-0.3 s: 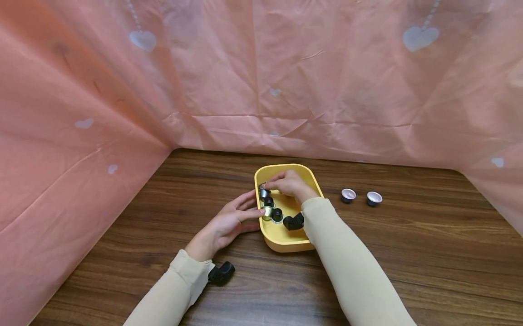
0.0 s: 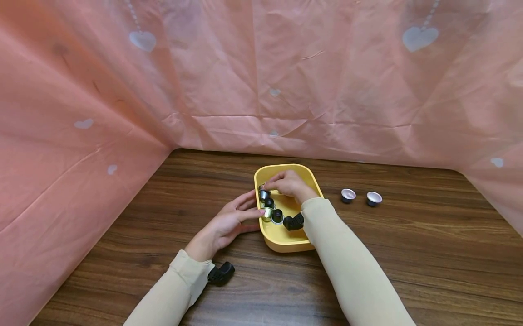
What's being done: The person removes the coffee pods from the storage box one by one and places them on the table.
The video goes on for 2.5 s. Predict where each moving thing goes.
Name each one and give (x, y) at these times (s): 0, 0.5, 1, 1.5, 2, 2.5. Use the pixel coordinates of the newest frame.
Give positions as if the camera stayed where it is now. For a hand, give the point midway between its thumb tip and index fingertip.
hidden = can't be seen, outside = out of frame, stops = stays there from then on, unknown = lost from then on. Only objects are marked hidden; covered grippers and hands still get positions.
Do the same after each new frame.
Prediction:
dark metallic coffee pod with foil lid: (263, 188) (265, 187) (267, 180) (274, 175) (290, 174) (312, 172)
right hand: (270, 186) (271, 184) (272, 181) (278, 176) (292, 175) (313, 173)

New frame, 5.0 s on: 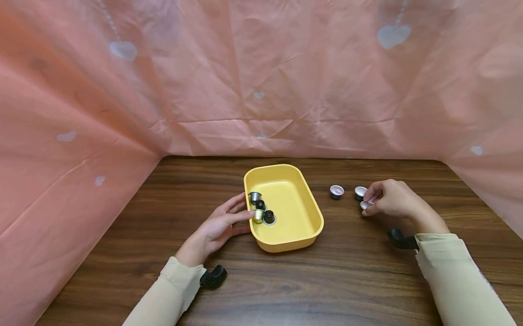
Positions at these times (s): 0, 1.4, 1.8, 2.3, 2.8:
right hand: (368, 208) (369, 187) (369, 181) (341, 170) (322, 163)

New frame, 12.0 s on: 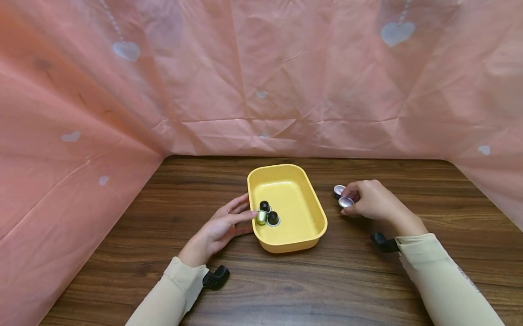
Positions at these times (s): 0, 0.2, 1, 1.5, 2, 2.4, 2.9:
right hand: (346, 207) (346, 209) (347, 208) (353, 179) (365, 163) (369, 156) (363, 152)

